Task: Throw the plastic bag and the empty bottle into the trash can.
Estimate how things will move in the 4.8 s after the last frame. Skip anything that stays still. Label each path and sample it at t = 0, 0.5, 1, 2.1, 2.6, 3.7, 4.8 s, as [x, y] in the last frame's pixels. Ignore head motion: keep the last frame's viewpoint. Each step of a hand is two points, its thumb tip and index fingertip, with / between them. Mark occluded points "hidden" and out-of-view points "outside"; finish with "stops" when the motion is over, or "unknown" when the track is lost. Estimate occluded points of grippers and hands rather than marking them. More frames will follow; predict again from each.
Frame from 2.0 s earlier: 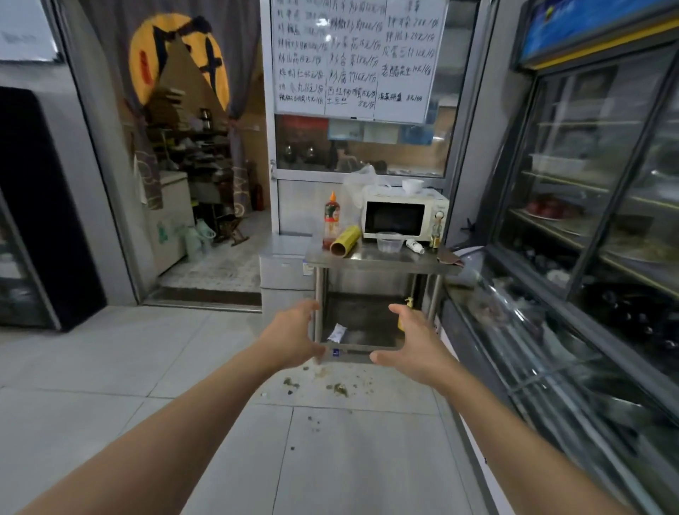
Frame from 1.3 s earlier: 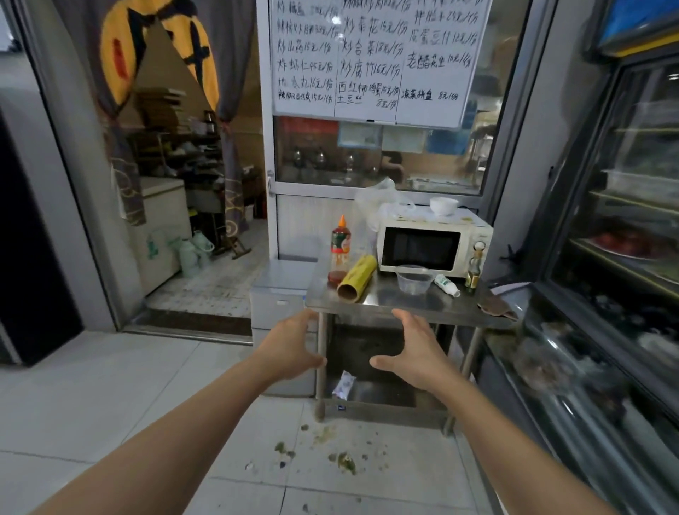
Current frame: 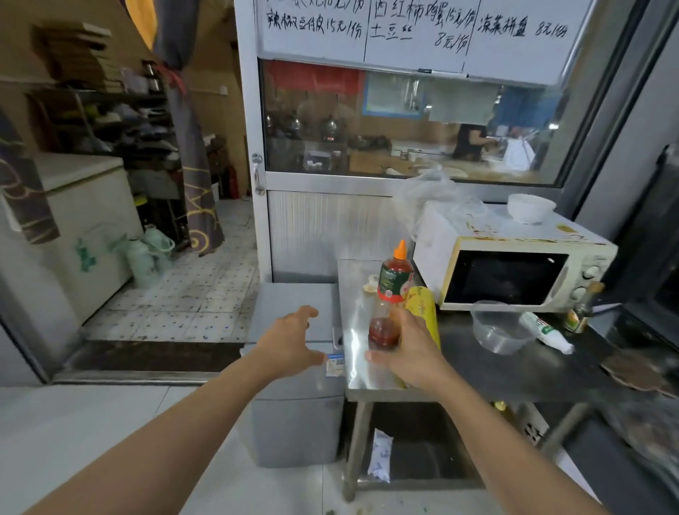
small crumpled white scrap: [370, 285] [370, 285] [370, 285] [370, 280] [371, 253] [438, 197] hidden
left hand: [329, 356]/[318, 309] [318, 295]/[310, 265] [304, 263]/[308, 243] [344, 266]/[353, 255] [348, 239]/[358, 229] [409, 197]/[416, 181] [430, 219]/[441, 201]
right hand: [364, 352]/[384, 304] [337, 291]/[357, 262] [321, 267]/[345, 251] [368, 285]/[370, 284] [373, 254]/[369, 258] [440, 198]/[443, 197] [457, 203]/[467, 185]

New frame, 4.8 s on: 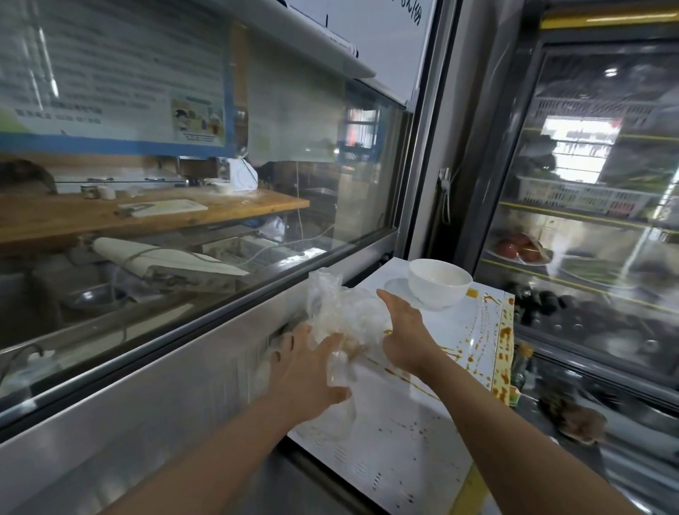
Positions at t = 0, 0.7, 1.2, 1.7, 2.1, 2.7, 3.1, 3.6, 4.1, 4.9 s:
clear plastic bag: [339, 329] [347, 337] [345, 346] [346, 448] hidden hidden hidden hidden hidden outside
left hand: [351, 386]/[341, 331] [322, 352]/[337, 338] [318, 351]/[322, 345] [289, 449]/[285, 440] unknown
right hand: [389, 332]/[380, 286] [394, 345]/[395, 301] [405, 355]/[408, 302] [457, 495]/[480, 366] unknown

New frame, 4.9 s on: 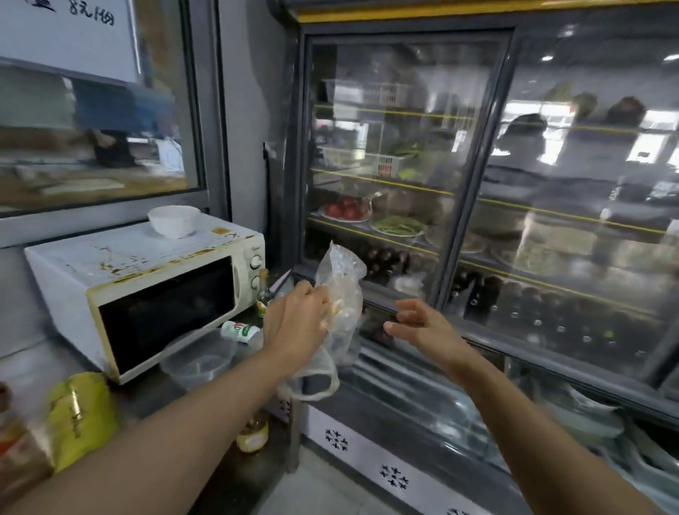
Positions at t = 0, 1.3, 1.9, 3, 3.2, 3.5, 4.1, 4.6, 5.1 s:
clear plastic bag: [334, 319] [217, 306] [212, 315] [230, 293] [239, 297] [277, 306] [449, 334] outside outside
small white AD drink bottle: [242, 333] [242, 333] [243, 333] [266, 269] [283, 268] [324, 273] [498, 310] outside outside
left hand: [320, 317]/[324, 307] [205, 293]/[204, 290] [199, 310]/[199, 303] [216, 282]/[214, 280] [227, 289]/[224, 281] [267, 299]/[265, 288] [441, 322]/[441, 314] outside outside
right hand: [382, 320]/[390, 303] [257, 305]/[250, 286] [247, 341]/[235, 318] [275, 283]/[267, 257] [288, 284]/[284, 256] [330, 291]/[327, 259] [506, 335]/[505, 298] outside outside

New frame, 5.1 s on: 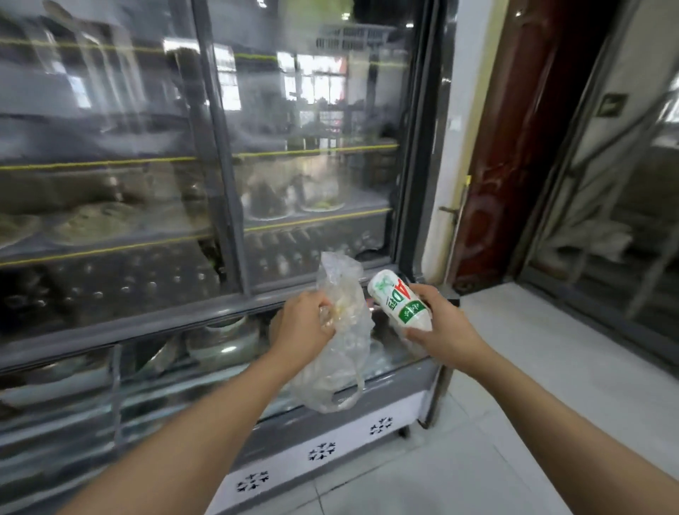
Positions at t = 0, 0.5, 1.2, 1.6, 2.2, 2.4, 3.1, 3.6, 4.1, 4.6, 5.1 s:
clear plastic bag: [339, 334] [459, 274] [574, 246] [557, 236] [515, 216] [505, 212] [469, 230] [445, 261] [431, 298] [430, 321] [428, 314]
small white AD drink bottle: [400, 301] [515, 264] [618, 239] [590, 231] [539, 207] [524, 203] [473, 222] [450, 251] [439, 289] [436, 306] [425, 320]
left hand: [330, 324]/[332, 314] [452, 266]/[452, 257] [557, 244]/[559, 238] [541, 235]/[540, 229] [502, 217]/[500, 212] [492, 215]/[490, 211] [457, 235]/[451, 232] [438, 266]/[431, 265] [428, 304]/[421, 303] [430, 326]/[423, 328] [425, 319]/[416, 317]
right hand: [402, 330]/[407, 286] [513, 284]/[526, 254] [619, 255]/[624, 231] [591, 244]/[594, 225] [541, 217]/[540, 202] [527, 213]/[523, 200] [478, 228]/[469, 220] [455, 256]/[449, 251] [444, 292]/[438, 287] [441, 310]/[435, 305] [431, 323]/[423, 317]

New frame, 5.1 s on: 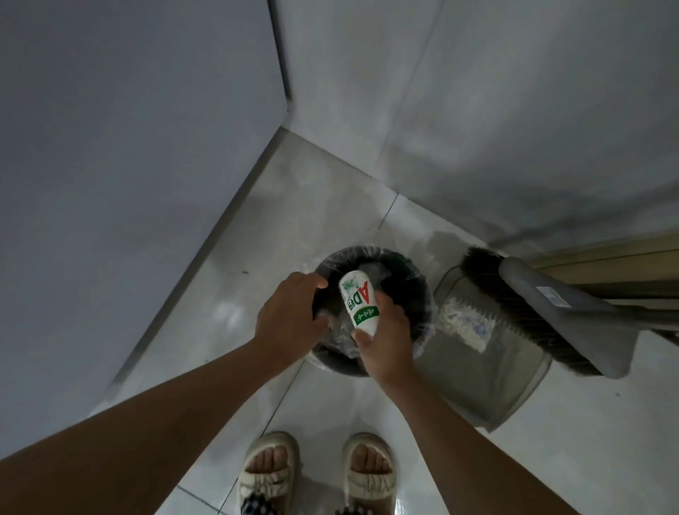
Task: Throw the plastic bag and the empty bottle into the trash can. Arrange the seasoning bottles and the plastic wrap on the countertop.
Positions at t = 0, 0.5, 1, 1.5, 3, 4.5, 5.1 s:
small white AD drink bottle: [360, 302] [351, 304] [357, 325] [357, 325] hidden hidden hidden
left hand: [328, 313]/[326, 277] [328, 323]/[326, 286] [335, 358]/[328, 251] unknown
right hand: [354, 329]/[376, 288] [348, 330]/[374, 288] [430, 376]/[477, 262] unknown

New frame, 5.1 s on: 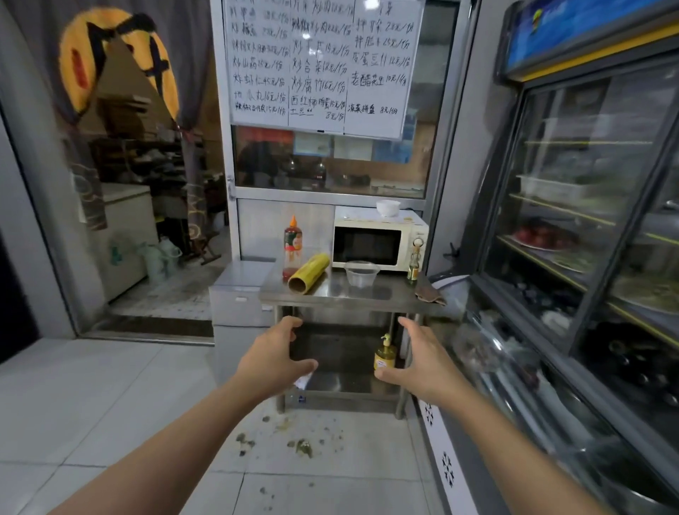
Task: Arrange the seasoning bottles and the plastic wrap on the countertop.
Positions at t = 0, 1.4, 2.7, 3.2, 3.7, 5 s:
red sauce bottle with orange cap: [292, 250] [292, 250] [292, 248] [297, 232] [318, 224] [323, 227]
left hand: [318, 360]/[304, 318] [244, 247]/[240, 233] [262, 234]/[267, 226] [265, 225]/[272, 218] [286, 219]/[290, 213] [295, 221]/[299, 216]
right hand: [370, 368]/[399, 311] [273, 250]/[291, 233] [281, 237]/[296, 228] [287, 219]/[304, 214] [309, 214]/[322, 210] [314, 220]/[327, 216]

